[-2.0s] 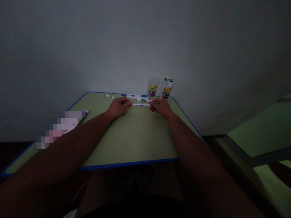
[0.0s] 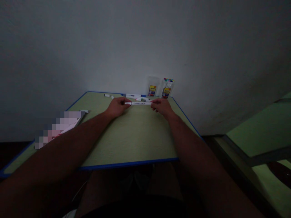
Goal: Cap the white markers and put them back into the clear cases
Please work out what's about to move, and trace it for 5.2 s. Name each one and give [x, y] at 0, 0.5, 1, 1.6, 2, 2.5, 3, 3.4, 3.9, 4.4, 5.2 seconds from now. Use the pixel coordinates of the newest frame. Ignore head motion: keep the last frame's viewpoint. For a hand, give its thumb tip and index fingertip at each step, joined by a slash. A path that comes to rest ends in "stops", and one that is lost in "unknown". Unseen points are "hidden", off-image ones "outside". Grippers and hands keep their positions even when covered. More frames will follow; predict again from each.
white marker with dark red ends: [139, 104] [139, 105] [140, 105] [139, 106] [139, 106] [139, 105] [140, 105] [140, 103] [141, 103] [142, 104] [147, 101]
left hand: [130, 106]/[131, 103] [131, 107]/[132, 105] [131, 108]/[132, 106] [131, 108]/[131, 107] [131, 108]/[131, 106] [131, 106]/[132, 105] [132, 108]/[132, 102] [129, 107]/[131, 102] [129, 107]/[131, 104] [130, 110]/[132, 107] [135, 112]/[136, 107]
right hand: [151, 105]/[150, 103] [151, 106]/[151, 105] [152, 107]/[151, 106] [151, 108]/[151, 107] [151, 108]/[151, 107] [152, 107]/[151, 103] [152, 106]/[152, 103] [153, 106]/[153, 103] [153, 105]/[152, 102] [154, 102]/[154, 100] [159, 96]/[160, 96]

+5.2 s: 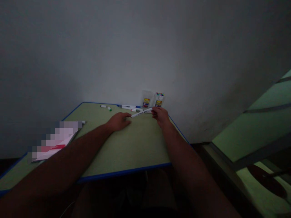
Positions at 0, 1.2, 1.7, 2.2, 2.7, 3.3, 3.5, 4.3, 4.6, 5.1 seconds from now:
white marker with dark red ends: [142, 112] [171, 88] [168, 90] [163, 100] [161, 102] [162, 103] [162, 103] hidden hidden hidden
right hand: [152, 108]/[153, 108] [180, 78]/[180, 77] [173, 81]/[174, 80] [166, 92]/[167, 90] [164, 95]/[165, 94] [165, 96]/[165, 95] [164, 95]/[165, 95] [162, 95]/[161, 94] [163, 95]/[161, 95] [158, 100]/[157, 104]

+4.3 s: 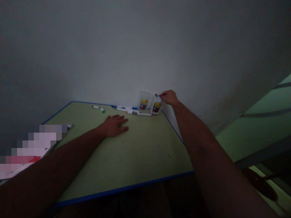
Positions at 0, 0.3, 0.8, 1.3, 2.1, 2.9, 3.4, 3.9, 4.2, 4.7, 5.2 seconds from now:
white marker with pink end: [144, 114] [144, 114] [144, 114] [144, 114] [142, 115] [143, 121] [145, 120] [146, 119] [146, 119] [142, 121] [139, 123]
white marker cap with pink end: [130, 112] [130, 112] [130, 112] [130, 112] [130, 112] [130, 112] [130, 112] [126, 115] [124, 117] [118, 122] [117, 120]
left hand: [129, 128]/[128, 119] [129, 128]/[128, 119] [128, 126]/[127, 120] [125, 125]/[124, 120] [124, 123]/[122, 122] [123, 123]/[122, 121] [120, 118]/[122, 113] unknown
right hand: [161, 96]/[160, 96] [162, 97]/[160, 96] [157, 102]/[155, 107] [154, 112]/[153, 112] [143, 118]/[143, 112] [144, 120]/[143, 120] [146, 121]/[144, 120] [146, 120]/[145, 119] [145, 120]/[144, 118] [140, 121]/[140, 120] [139, 120]/[137, 121]

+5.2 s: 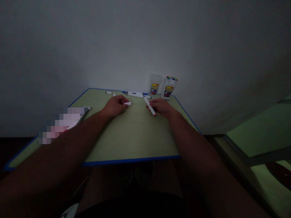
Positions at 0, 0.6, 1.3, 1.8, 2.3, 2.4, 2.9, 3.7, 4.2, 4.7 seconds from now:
right hand: [149, 104]/[147, 105] [147, 108]/[146, 105] [148, 111]/[145, 106] [148, 111]/[145, 106] [148, 109]/[146, 106] [148, 109]/[147, 105] [150, 105]/[148, 101] stops

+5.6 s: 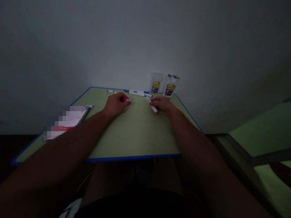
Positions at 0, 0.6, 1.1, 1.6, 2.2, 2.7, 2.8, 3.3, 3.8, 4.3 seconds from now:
white marker with pink end: [151, 105] [151, 105] [151, 105] [149, 106] [147, 109] stops
white marker cap with pink end: [127, 100] [127, 100] [127, 99] [125, 97] [129, 101] [130, 102] [130, 102] [130, 102] stops
right hand: [149, 104]/[150, 102] [149, 105]/[150, 102] [149, 105]/[149, 102] [148, 107]/[146, 104] [147, 109]/[145, 108] stops

